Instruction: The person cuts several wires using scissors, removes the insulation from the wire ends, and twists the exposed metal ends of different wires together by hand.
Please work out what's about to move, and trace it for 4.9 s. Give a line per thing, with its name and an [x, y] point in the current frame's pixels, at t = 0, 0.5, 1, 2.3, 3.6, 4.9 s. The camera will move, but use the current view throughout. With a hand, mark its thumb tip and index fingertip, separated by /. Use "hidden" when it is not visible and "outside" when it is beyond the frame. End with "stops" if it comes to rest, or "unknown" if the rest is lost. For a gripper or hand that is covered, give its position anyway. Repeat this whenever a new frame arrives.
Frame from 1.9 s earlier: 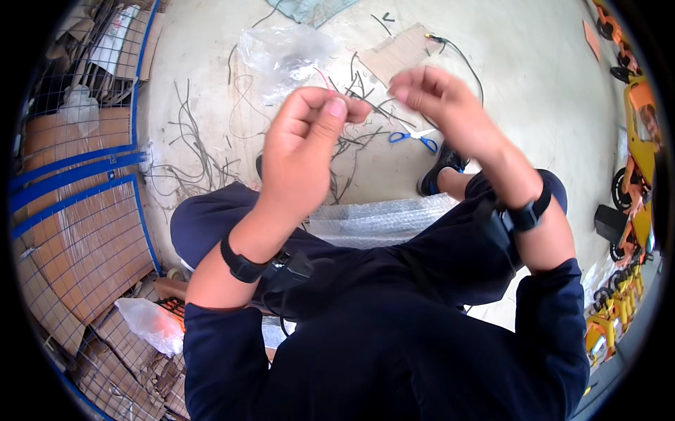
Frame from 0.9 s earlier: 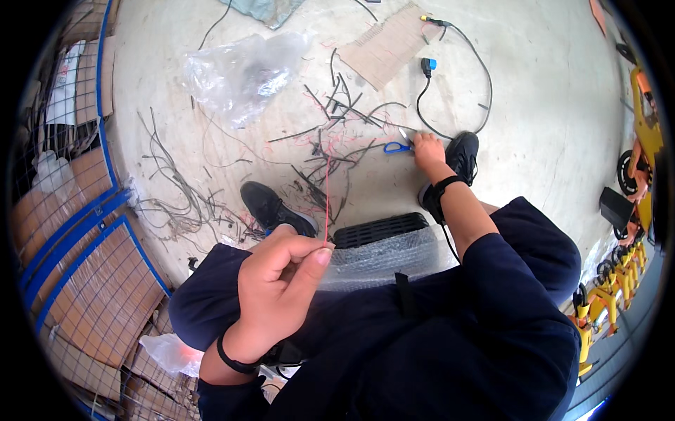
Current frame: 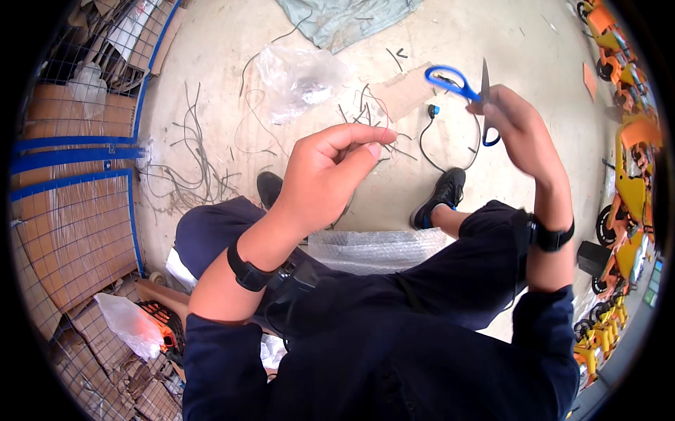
blue-handled scissors: [477, 100] [404, 191] [406, 190] [421, 192] stops
thin red wire: [388, 137] [405, 157] stops
left hand: [376, 148]/[390, 137] [382, 173]/[403, 161] [391, 175]/[414, 162] [388, 170]/[406, 162] [391, 175]/[408, 161] [387, 177]/[406, 160]
right hand: [488, 108]/[481, 106] [404, 179]/[424, 194] [408, 179]/[427, 192] [418, 171]/[437, 184] stops

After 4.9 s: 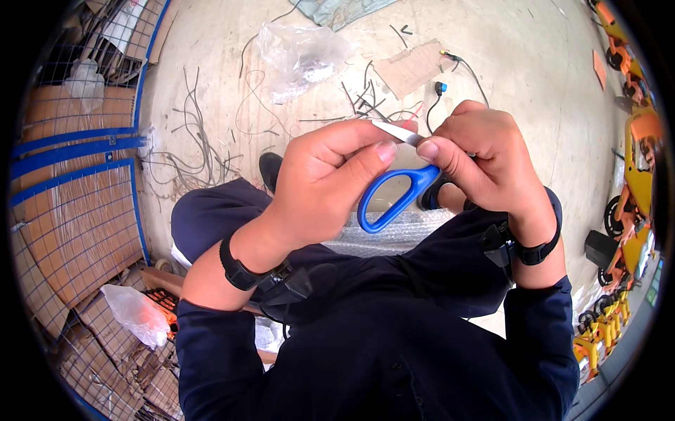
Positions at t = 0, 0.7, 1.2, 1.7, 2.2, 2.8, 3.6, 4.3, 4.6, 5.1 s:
blue-handled scissors: [419, 166] [416, 172] [417, 169] [497, 92] [423, 133] [408, 156] stops
thin red wire: [409, 122] [418, 125] [417, 122] [416, 116] [396, 115] [389, 121] [405, 135] [393, 116] stops
left hand: [387, 149]/[407, 132] [397, 153]/[416, 132] [388, 156]/[406, 138] [391, 142]/[414, 124] [374, 139]/[383, 124] [370, 140]/[378, 129] [387, 146]/[393, 129] [381, 130]/[382, 123] [379, 133]/[381, 123] [375, 139]/[385, 125]
right hand: [421, 148]/[442, 160] [415, 159]/[438, 167] [418, 152]/[441, 163] [503, 72]/[488, 95] [431, 141]/[431, 137] [408, 100]/[414, 90] [425, 127]/[423, 136] [412, 129]/[412, 120] [403, 132]/[403, 117] [400, 131]/[408, 128]

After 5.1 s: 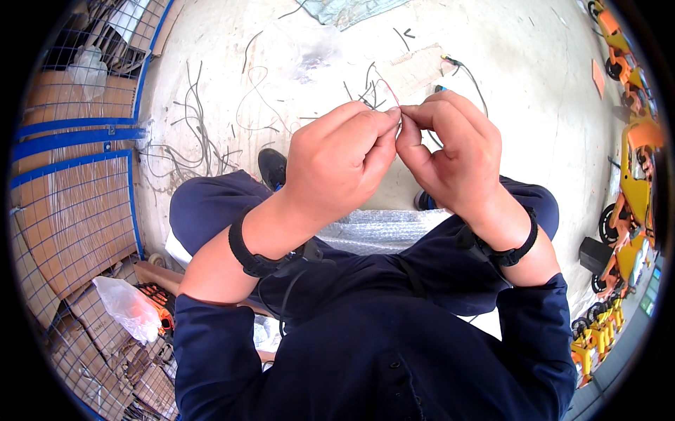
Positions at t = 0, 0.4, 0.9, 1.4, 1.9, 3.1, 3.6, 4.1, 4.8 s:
thin red wire: [400, 108] [407, 109] [407, 108] [406, 113] [403, 136] [416, 157] [404, 145] [417, 195] [422, 192]
left hand: [381, 129]/[392, 114] [389, 127]/[396, 112] [390, 120]/[394, 118] [393, 130]/[395, 119] [401, 143]/[398, 144] [401, 167]/[400, 160] [399, 166]/[390, 167] [400, 199]/[405, 212] [385, 199]/[391, 220]
right hand: [406, 122]/[414, 119] [417, 113]/[428, 116] [429, 102]/[434, 103] [415, 110]/[417, 113] [416, 137]/[417, 137] [425, 154]/[422, 156] [413, 151]/[421, 157] [436, 177]/[434, 203] [444, 165]/[446, 197]

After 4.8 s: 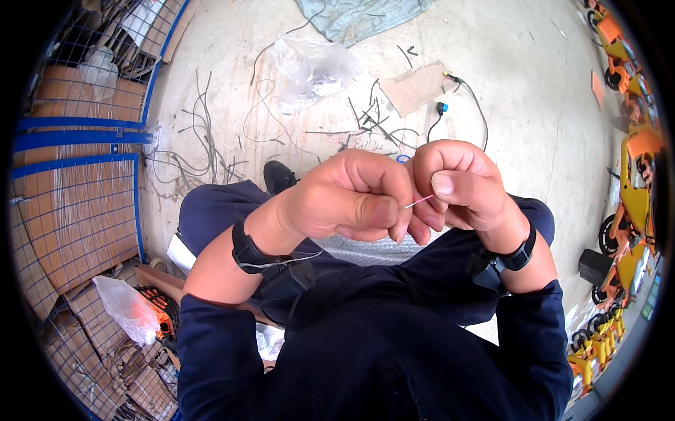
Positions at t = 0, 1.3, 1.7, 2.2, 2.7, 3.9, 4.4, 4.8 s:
blue-handled scissors: [404, 159] [404, 159] [404, 159] [404, 159] [404, 159] [404, 159] [419, 163] [416, 164]
thin red wire: [419, 201] [417, 205] [412, 182] [416, 185] [412, 155] [391, 132] [380, 138] [388, 122]
left hand: [387, 206]/[392, 226] [404, 202]/[403, 214] [407, 183]/[413, 190] [397, 190]/[405, 181] [384, 161]/[398, 144] [380, 142]/[386, 137] [364, 158]/[368, 150] [370, 142]/[375, 131]
right hand: [439, 177]/[441, 205] [433, 180]/[437, 204] [442, 145]/[427, 123] [426, 174]/[417, 179] [424, 161]/[421, 155] [423, 91]/[420, 79] [420, 175]/[425, 165] [419, 173]/[423, 169]

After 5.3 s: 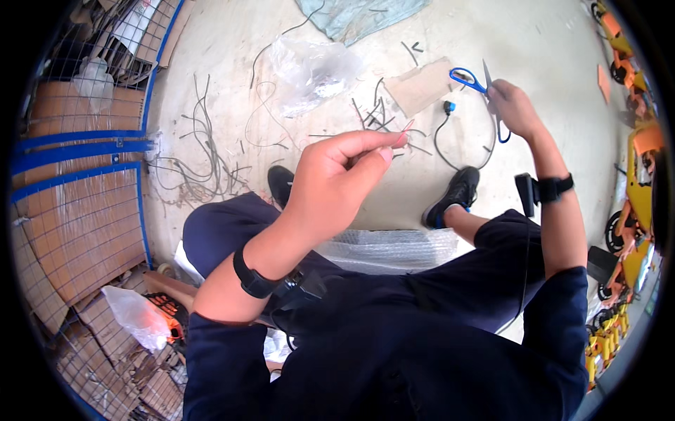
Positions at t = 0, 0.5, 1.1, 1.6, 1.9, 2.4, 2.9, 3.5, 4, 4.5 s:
blue-handled scissors: [486, 95] [417, 225] [425, 207] [440, 220] [451, 223] [454, 244] [431, 237] [449, 242] [439, 239] [458, 130]
thin red wire: [405, 131] [425, 163] [430, 159] [433, 153] [435, 152] [425, 158] [434, 171] [429, 161] [433, 172] [412, 173]
left hand: [386, 156]/[397, 143] [398, 173]/[417, 159] [399, 185]/[418, 166] [405, 186]/[422, 167] [409, 183]/[425, 164] [405, 183]/[423, 161] [403, 190]/[420, 173] [402, 183]/[419, 168] [404, 189]/[420, 168] [386, 176]/[397, 164]
right hand: [488, 92]/[489, 100] [423, 187]/[433, 198] [428, 183]/[437, 193] [435, 184]/[446, 194] [441, 181]/[445, 187] [452, 184]/[453, 185] [430, 192]/[438, 197] [442, 173]/[442, 177] [438, 195]/[440, 198] [448, 108]/[451, 110]

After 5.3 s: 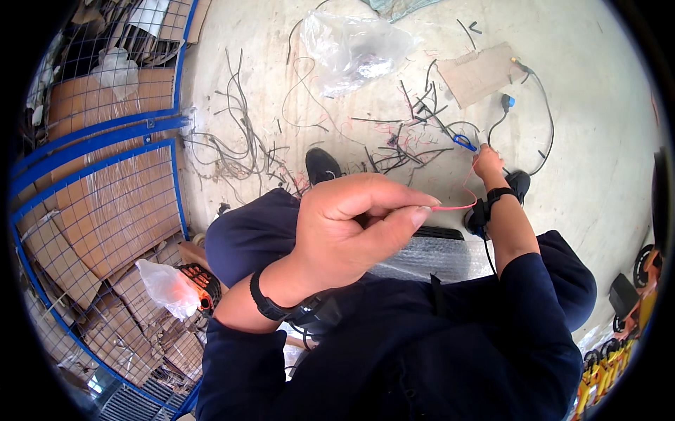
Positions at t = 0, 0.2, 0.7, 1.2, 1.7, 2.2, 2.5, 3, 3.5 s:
blue-handled scissors: [474, 147] [450, 242] stops
thin red wire: [449, 207] [432, 189] [446, 213] [453, 228] [461, 225] [446, 218] [454, 228] [457, 223] [459, 208]
left hand: [415, 214]/[422, 204] [407, 194]/[415, 190] [431, 217]/[444, 199] [432, 235]/[450, 218] [436, 232]/[452, 218] [419, 226]/[435, 210] [427, 235]/[443, 224] [433, 236]/[449, 224] [424, 220]/[437, 208]
right hand: [480, 153]/[484, 147] [479, 115]/[484, 110] [457, 226]/[465, 222] [456, 228]/[472, 233] [473, 233]/[475, 240] [496, 229]/[502, 228] [462, 241]/[469, 237] [464, 224]/[476, 237] [484, 213]/[491, 222]

